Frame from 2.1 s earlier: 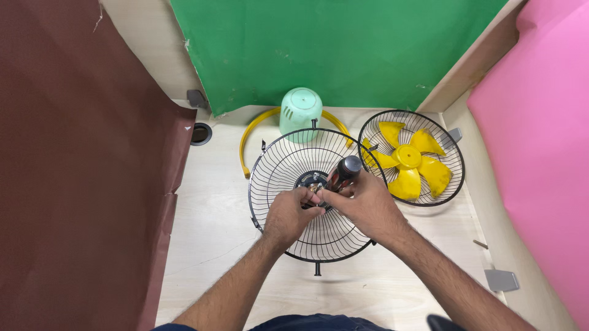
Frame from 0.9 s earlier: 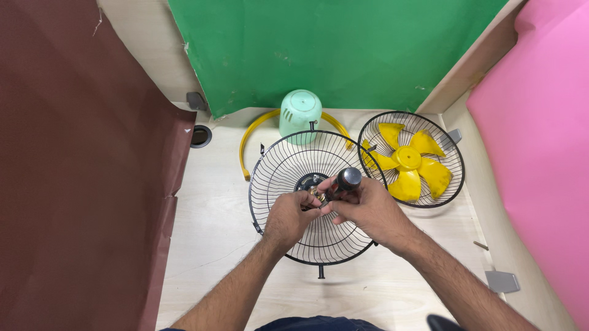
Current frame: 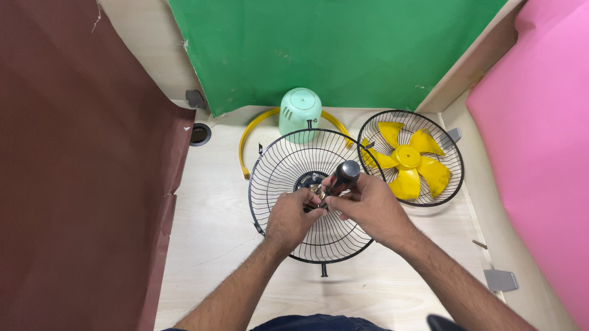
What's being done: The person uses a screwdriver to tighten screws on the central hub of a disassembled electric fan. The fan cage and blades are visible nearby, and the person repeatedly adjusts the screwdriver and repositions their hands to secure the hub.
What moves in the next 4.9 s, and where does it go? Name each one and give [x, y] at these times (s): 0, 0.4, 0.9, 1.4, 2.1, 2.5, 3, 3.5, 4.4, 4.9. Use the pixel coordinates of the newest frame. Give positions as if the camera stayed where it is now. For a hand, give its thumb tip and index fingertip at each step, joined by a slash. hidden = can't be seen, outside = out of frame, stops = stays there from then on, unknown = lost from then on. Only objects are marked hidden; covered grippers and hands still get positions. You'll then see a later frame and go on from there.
red and black screwdriver: [340, 181] [339, 189] [337, 182] [321, 189] [340, 180] [331, 183] [350, 177] [335, 182] [357, 189] [370, 190]
left hand: [324, 212]/[318, 209] [322, 212]/[320, 213] [327, 214]/[320, 205] [321, 206]/[320, 207] [328, 206]/[321, 206] [325, 207]/[319, 207] [328, 212]/[326, 207] [324, 220]/[324, 201] [318, 225]/[301, 180] [318, 223]/[301, 181]
right hand: [327, 201]/[327, 188] [321, 207]/[319, 202] [320, 201]/[327, 193] [314, 206]/[325, 194] [323, 195]/[325, 186] [324, 201]/[330, 189] [338, 197]/[334, 182] [322, 198]/[322, 185] [343, 207]/[341, 189] [348, 206]/[349, 188]

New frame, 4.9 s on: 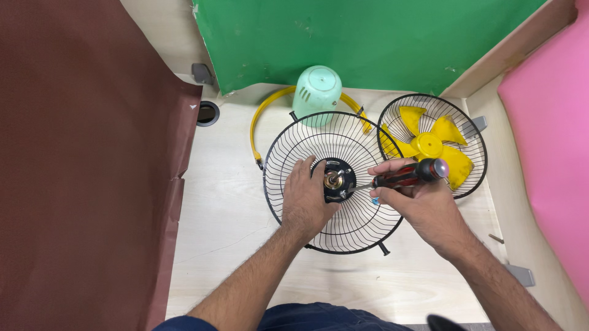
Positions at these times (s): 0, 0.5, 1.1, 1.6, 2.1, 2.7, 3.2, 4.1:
red and black screwdriver: [400, 177] [390, 167] [384, 164] [385, 166] [387, 173] [389, 172] [397, 181] [381, 174]
left hand: [337, 209]/[319, 164] [348, 204]/[336, 183] [344, 203]/[335, 194] [342, 201]/[332, 196] [342, 203]/[335, 193] [339, 201]/[338, 192] [334, 210]/[322, 165] [333, 212]/[330, 174]
right hand: [376, 194]/[376, 174] [370, 182]/[374, 167] [364, 184]/[368, 168] [367, 188]/[377, 180] [366, 191]/[371, 179] [363, 191]/[378, 181] [371, 199]/[374, 186] [363, 198]/[359, 180]

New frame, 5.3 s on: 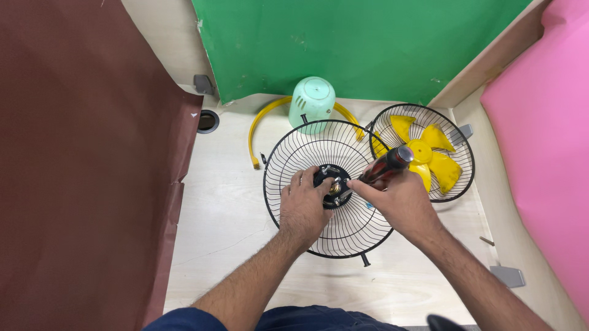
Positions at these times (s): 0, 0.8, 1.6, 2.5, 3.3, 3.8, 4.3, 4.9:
right hand: [354, 191]/[370, 187] [352, 188]/[367, 179] [355, 187]/[372, 191] [353, 190]/[353, 175] [352, 190]/[362, 176] [357, 194]/[370, 186] [360, 198]/[360, 184] [364, 194]/[362, 180]

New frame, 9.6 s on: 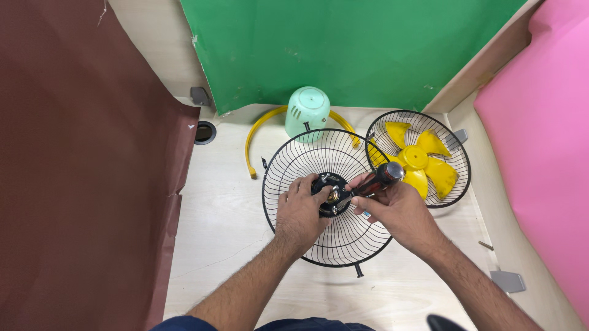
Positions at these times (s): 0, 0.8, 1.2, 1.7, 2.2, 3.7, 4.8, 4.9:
red and black screwdriver: [372, 184] [372, 184] [364, 181] [365, 178] [374, 174] [354, 196] [367, 140] [365, 141]
left hand: [327, 225]/[326, 189] [328, 224]/[326, 189] [327, 226]/[325, 190] [327, 225]/[325, 190] [326, 226]/[325, 191] [331, 226]/[331, 211] [335, 219]/[319, 176] [335, 219]/[318, 176]
right hand: [356, 202]/[354, 188] [354, 201]/[357, 188] [345, 196]/[348, 185] [350, 195]/[351, 184] [353, 191]/[355, 180] [344, 211]/[344, 199] [346, 151]/[351, 144] [345, 153]/[350, 145]

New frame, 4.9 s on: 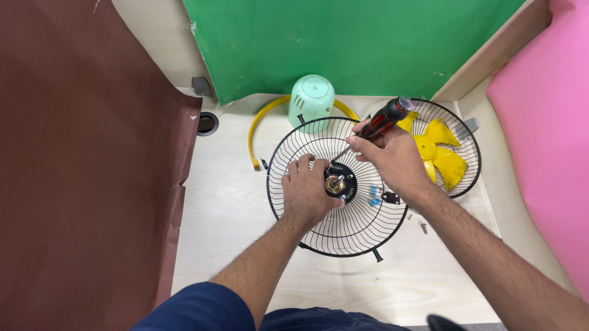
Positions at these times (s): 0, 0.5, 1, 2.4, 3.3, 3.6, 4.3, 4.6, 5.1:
red and black screwdriver: [374, 128] [370, 130] [367, 129] [374, 131] [361, 116] [371, 124] [359, 162] [356, 165] [355, 165]
left hand: [341, 209]/[324, 165] [342, 206]/[321, 165] [343, 206]/[323, 163] [338, 208]/[327, 162] [339, 208]/[328, 162] [340, 209]/[327, 161] [328, 183]/[336, 159] [338, 168]/[332, 171] [337, 168]/[329, 170]
right hand: [352, 140]/[358, 132] [347, 146]/[352, 138] [346, 147]/[346, 139] [358, 148]/[357, 136] [349, 131]/[350, 127] [342, 142]/[358, 145] [343, 175]/[344, 177] [341, 175]/[346, 181] [341, 177]/[347, 184]

